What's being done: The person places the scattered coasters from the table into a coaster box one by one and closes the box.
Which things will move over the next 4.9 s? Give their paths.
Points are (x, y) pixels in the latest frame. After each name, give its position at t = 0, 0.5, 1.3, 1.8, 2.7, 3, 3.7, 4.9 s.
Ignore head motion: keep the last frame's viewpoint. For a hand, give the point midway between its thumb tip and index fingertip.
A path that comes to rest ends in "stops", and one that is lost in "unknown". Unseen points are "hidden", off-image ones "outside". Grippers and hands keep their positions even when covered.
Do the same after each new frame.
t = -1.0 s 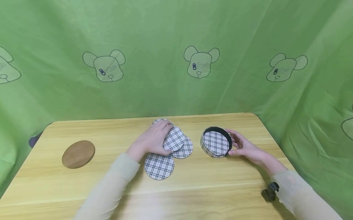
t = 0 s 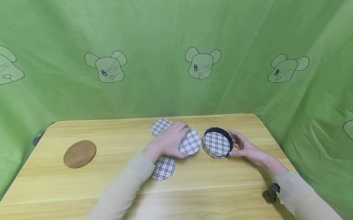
round plaid coaster: (188, 141) (195, 141) (213, 142) (218, 141) stops
left hand: (197, 140) (204, 140) (221, 140) (226, 140) (229, 142) (228, 143) (228, 142) (223, 137)

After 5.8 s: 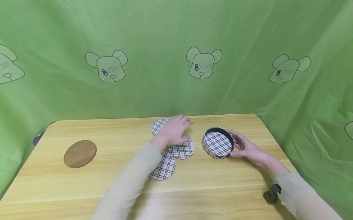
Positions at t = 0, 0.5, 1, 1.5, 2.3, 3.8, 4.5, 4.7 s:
round plaid coaster: (159, 127) (159, 127) (159, 127) (159, 127) (166, 128) (165, 127) (177, 129) (181, 130)
left hand: (200, 129) (189, 127) (179, 127) (176, 128) (175, 128) (175, 127) (187, 129) (190, 129)

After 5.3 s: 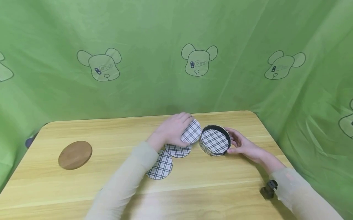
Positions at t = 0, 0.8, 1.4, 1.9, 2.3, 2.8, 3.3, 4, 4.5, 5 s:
round plaid coaster: (190, 131) (205, 134) (213, 138) (217, 139) stops
left hand: (200, 130) (214, 133) (222, 138) (225, 138) (226, 139) (228, 140) (228, 139) (229, 139) (227, 135) (217, 134)

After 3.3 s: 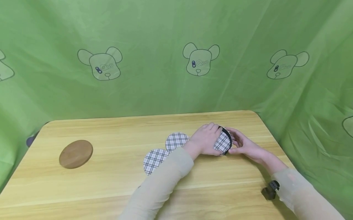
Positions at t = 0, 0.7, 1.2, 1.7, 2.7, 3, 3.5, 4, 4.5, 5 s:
left hand: (230, 139) (230, 139) (228, 135) (219, 134) (201, 138) (198, 142) (194, 143) (191, 144) stops

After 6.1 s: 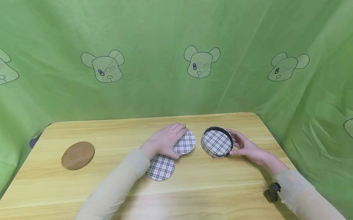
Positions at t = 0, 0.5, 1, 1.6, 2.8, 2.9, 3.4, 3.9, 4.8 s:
round plaid coaster: (183, 141) (188, 140) (195, 140) (204, 140) (218, 141) stops
left hand: (193, 141) (197, 139) (204, 139) (213, 139) (225, 139) (226, 140) (229, 140) stops

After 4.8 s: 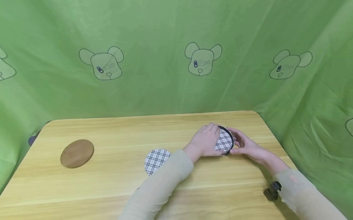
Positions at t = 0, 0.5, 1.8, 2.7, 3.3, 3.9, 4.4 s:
left hand: (229, 139) (229, 139) (226, 143) (206, 149) (193, 155) (184, 161) (176, 161)

